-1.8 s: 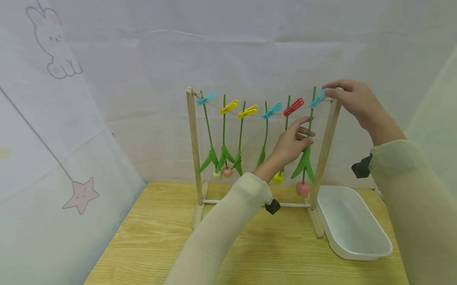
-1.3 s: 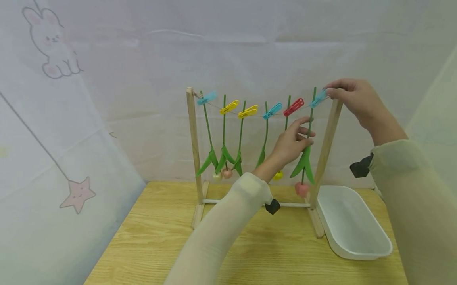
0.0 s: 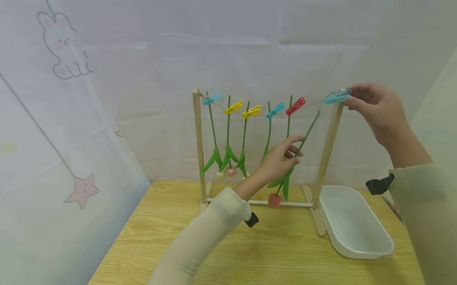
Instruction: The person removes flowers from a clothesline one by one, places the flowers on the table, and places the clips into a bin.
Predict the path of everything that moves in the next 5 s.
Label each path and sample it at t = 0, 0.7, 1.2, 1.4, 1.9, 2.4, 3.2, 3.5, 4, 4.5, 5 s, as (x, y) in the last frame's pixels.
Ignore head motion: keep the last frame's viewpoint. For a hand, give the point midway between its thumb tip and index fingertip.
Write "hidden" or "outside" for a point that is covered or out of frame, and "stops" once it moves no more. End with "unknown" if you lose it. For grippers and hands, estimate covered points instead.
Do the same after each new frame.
pink artificial tulip: (293, 161) (284, 177) (283, 191) (277, 195) (270, 207) (256, 212) (247, 216) (248, 216) (245, 218) stops
light blue clothespin: (337, 97) (346, 131) (347, 144) (349, 150) (349, 160) (349, 172) (350, 189) (349, 193) (347, 199) (346, 202) (347, 203)
left hand: (296, 148) (279, 168) (272, 181) (269, 184) (264, 194) (260, 205) (255, 213) (255, 215) (255, 218) (252, 218) (251, 219)
right hand: (340, 98) (346, 134) (348, 146) (349, 152) (350, 162) (351, 173) (353, 191) (351, 195) (348, 200) stops

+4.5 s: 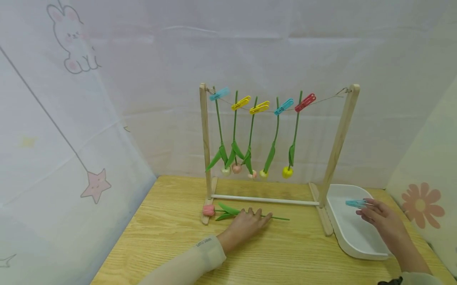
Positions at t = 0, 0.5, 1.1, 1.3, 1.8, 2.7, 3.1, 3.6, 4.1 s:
light blue clothespin: (356, 203) (357, 205) (345, 216) stops
left hand: (257, 218) (256, 218) (257, 217) (258, 214) (261, 207) (270, 171) (277, 156) (282, 140) (287, 139)
right hand: (357, 204) (358, 205) (358, 205) (357, 203) (352, 185) (350, 143) (339, 127) (323, 111) (318, 101)

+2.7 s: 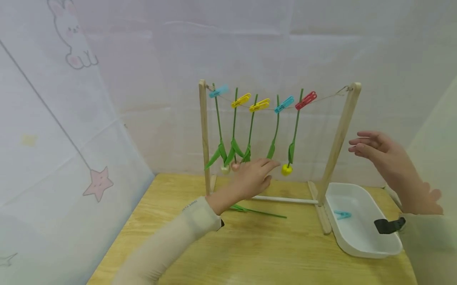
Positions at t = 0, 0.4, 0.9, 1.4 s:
left hand: (270, 169) (277, 154) (282, 138) (287, 137)
right hand: (350, 142) (340, 125) (324, 109) (319, 99)

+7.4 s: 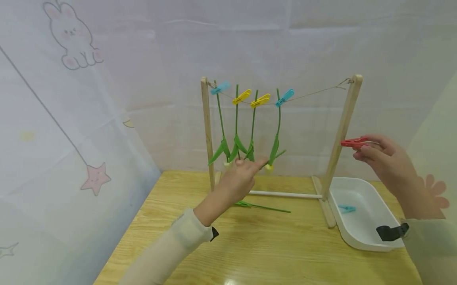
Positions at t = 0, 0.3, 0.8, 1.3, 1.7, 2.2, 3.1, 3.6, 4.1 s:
yellow artificial tulip: (257, 169) (255, 174) (247, 190) (239, 201) (239, 205) (243, 206) (242, 209) stops
red clothespin: (355, 143) (361, 154) (369, 174) (375, 186) (378, 192) (376, 195) (368, 200) (366, 203) (352, 221)
left hand: (253, 166) (254, 173) (253, 190) (253, 204) (254, 212) (258, 214) (257, 217) stops
right hand: (354, 146) (362, 157) (369, 177) (372, 188) (374, 194) (373, 198) (368, 204) (365, 207) (371, 206)

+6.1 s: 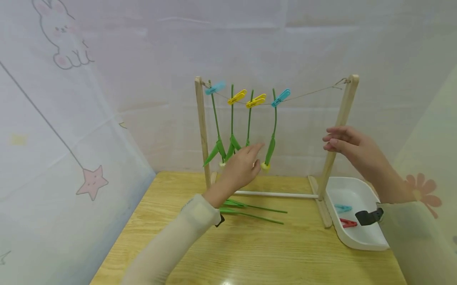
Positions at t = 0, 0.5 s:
left hand: (256, 152) (262, 134)
right hand: (323, 138) (305, 111)

